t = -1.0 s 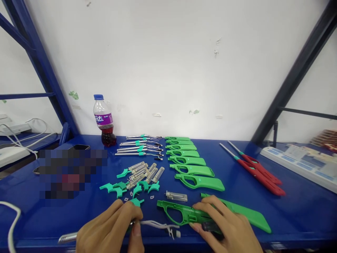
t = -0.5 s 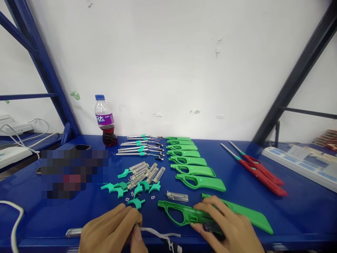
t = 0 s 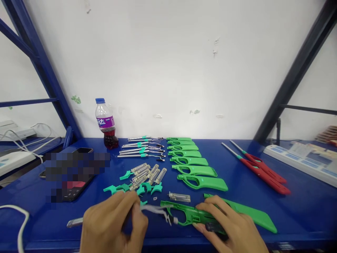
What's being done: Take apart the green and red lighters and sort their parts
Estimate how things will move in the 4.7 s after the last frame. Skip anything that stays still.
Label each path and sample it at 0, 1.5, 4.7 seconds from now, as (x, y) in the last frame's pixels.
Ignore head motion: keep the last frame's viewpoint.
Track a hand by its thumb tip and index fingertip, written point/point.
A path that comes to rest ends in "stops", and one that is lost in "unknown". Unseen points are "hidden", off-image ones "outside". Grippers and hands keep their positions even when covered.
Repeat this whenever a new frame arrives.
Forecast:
green lighter shell, inner half: (195, 215) (195, 215) (221, 214)
green lighter shell, cover half: (244, 212) (244, 212) (223, 209)
small dark screwdriver: (214, 227) (213, 227) (252, 224)
right hand: (199, 222)/(196, 210) (201, 221)/(196, 209) (234, 217)/(225, 204)

